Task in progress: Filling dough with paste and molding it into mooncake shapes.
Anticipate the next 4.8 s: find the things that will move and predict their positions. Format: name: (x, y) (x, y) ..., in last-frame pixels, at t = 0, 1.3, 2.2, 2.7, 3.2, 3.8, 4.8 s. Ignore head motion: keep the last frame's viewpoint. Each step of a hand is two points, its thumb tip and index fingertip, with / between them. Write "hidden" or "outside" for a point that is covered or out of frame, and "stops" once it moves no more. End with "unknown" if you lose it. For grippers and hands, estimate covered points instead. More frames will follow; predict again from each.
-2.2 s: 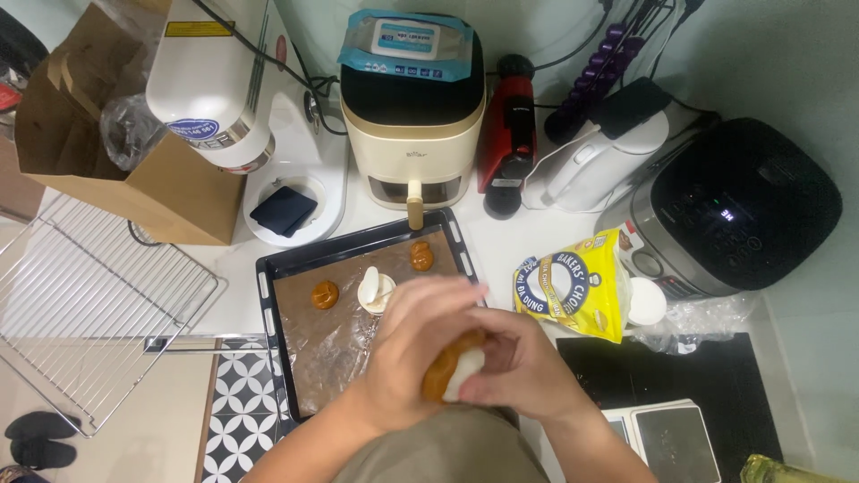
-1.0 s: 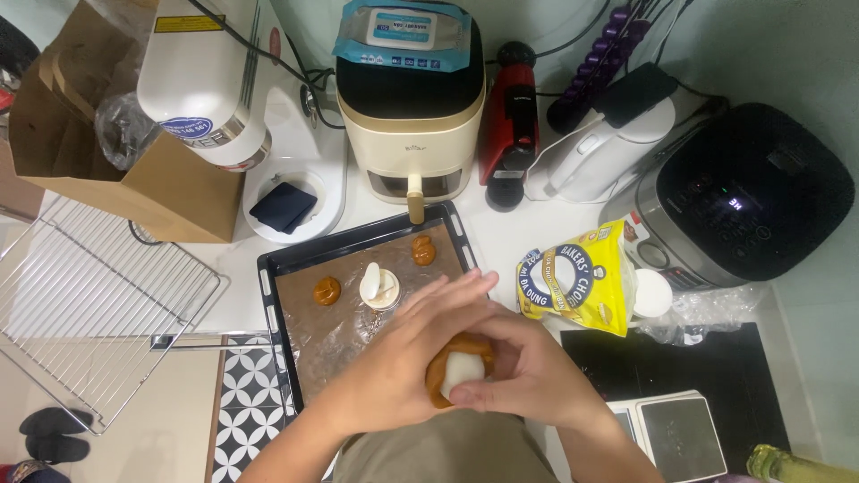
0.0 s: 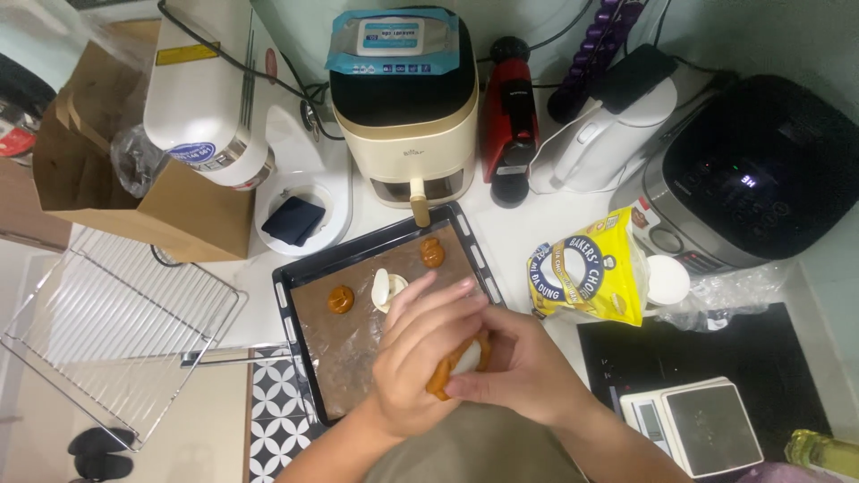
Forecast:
brown dough ball with white filling: (460, 362) (464, 362) (455, 366) (478, 341) (479, 343) (483, 319) (452, 308)
left hand: (490, 363)/(480, 324) (494, 391)/(468, 304) (493, 368)/(490, 324) (515, 385)/(484, 264) (485, 399)/(494, 308) (478, 352)/(467, 314) (502, 330)/(459, 252)
right hand: (455, 386)/(443, 323) (461, 369)/(446, 320) (478, 362)/(456, 311) (512, 287)/(455, 289) (526, 267)/(444, 294) (517, 291)/(468, 297) (538, 266)/(450, 240)

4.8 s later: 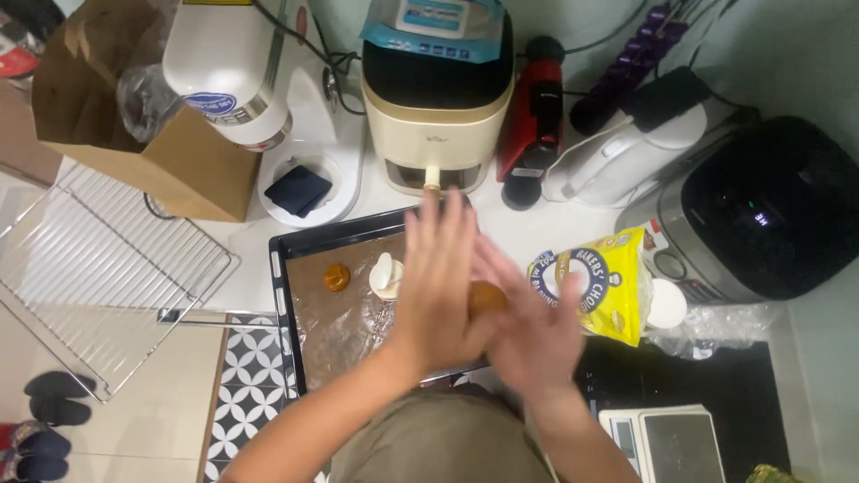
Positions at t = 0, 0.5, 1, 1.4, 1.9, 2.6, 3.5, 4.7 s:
brown dough ball with white filling: (486, 303) (404, 317) (351, 327) hidden hidden (613, 386) stops
white mooncake plunger mold: (387, 276) (387, 276) (395, 266) (401, 258) (483, 267) (504, 282) outside hidden
left hand: (530, 330)/(496, 247) (519, 397)/(479, 280) (365, 332)/(350, 310) (371, 340)/(356, 299) (392, 300)/(395, 298) (492, 291)/(493, 280) outside outside
right hand: (579, 272)/(486, 232) (531, 260)/(448, 233) (403, 289)/(402, 252) (410, 248)/(411, 255) (507, 232)/(474, 235) (543, 271)/(526, 262) outside unknown

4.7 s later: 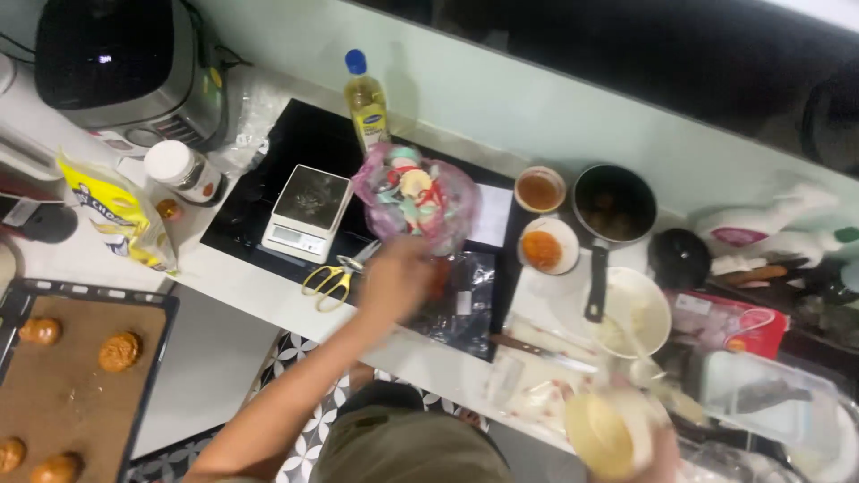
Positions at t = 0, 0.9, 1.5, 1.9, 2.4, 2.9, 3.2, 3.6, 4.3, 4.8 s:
white mooncake plunger mold: hidden (424, 257) (405, 245) (403, 241) (409, 252) (408, 250) (404, 248) (437, 233) (392, 244) (385, 251)
red silicone pastry brush: hidden (376, 247) (388, 240) (392, 221) (390, 235) (386, 240) (375, 241) (357, 211) hidden hidden
left hand: (430, 269)/(433, 254) (339, 238)/(348, 239) (363, 274)/(371, 242) (358, 276)/(372, 241) (360, 266)/(363, 242) (367, 263)/(369, 242) (365, 250)/(368, 234) (333, 225)/(338, 220) (384, 231)/(374, 228) (340, 243)/(334, 236)

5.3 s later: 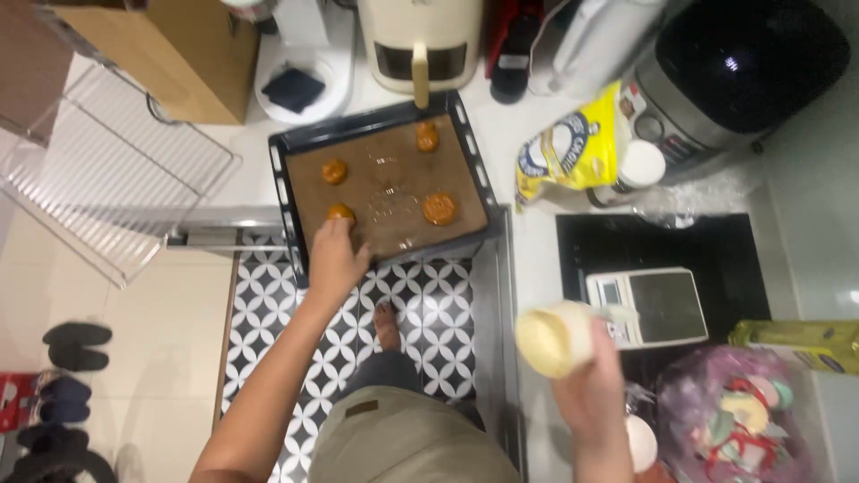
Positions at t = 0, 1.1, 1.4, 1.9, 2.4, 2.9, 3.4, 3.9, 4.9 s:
brown dough ball with white filling: (341, 216) (253, 188) (280, 184) (306, 182) (574, 168) (538, 168) (496, 167) (449, 167) (370, 141)
white mooncake plunger mold: (558, 338) (304, 156) stops
black baking tray with brown liner: (384, 188) (384, 188) (384, 188) (384, 188) (347, 247) (409, 242) (426, 205) (402, 156) (402, 156)
yellow Bakers' Choice flour bag: (572, 148) (572, 148) (572, 148) (572, 148) (572, 148) (572, 148) (585, 149) (570, 116) (570, 116)
left hand: (371, 249)/(359, 228) (197, 174)/(265, 157) (185, 166)/(221, 120) (335, 208)/(291, 141) (280, 299)/(262, 299) (315, 265)/(299, 260) (336, 222)/(318, 219) (392, 190)/(357, 140) (336, 143)/(336, 102)
right hand: (601, 323)/(566, 306) (318, 146)/(304, 164) (312, 129)/(255, 165) (355, 175)/(328, 165) (557, 175)/(560, 168) (621, 146)/(623, 149) (632, 146)/(651, 137) (511, 127)/(434, 126) (448, 110)/(370, 110)

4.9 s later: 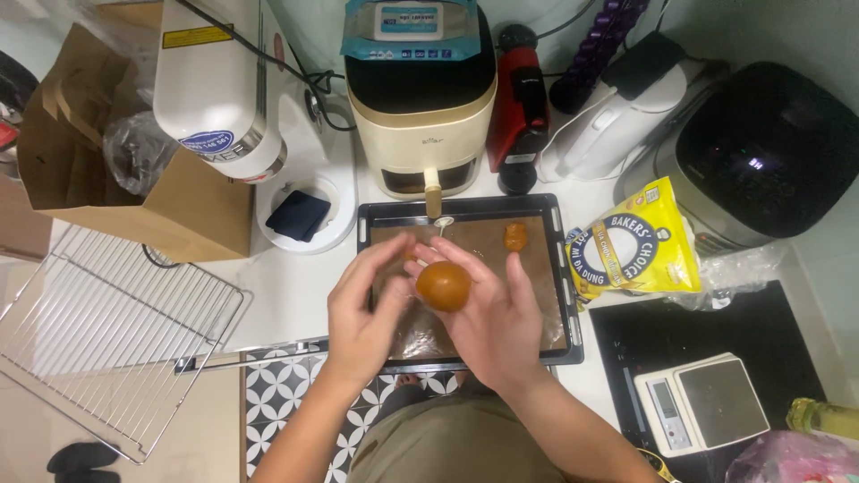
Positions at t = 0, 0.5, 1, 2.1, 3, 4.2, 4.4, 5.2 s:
brown dough ball with white filling: (443, 286) (396, 289) (399, 311) (388, 319) hidden hidden hidden hidden
white mooncake plunger mold: (442, 233) (442, 233) (439, 251) (410, 284) (404, 296) (411, 304) stops
left hand: (406, 284)/(402, 239) (413, 314)/(404, 266) (407, 323)/(398, 294) (355, 279)/(362, 282) (388, 302)/(377, 296) (390, 314)/(387, 298) (399, 310)/(388, 295) (418, 289)/(393, 317)
right hand: (516, 252)/(432, 242) (471, 239)/(418, 240) (433, 280)/(438, 241) (424, 277)/(398, 267) (409, 324)/(405, 289) (390, 336)/(389, 301) (390, 336)/(387, 300) (385, 339)/(392, 317)

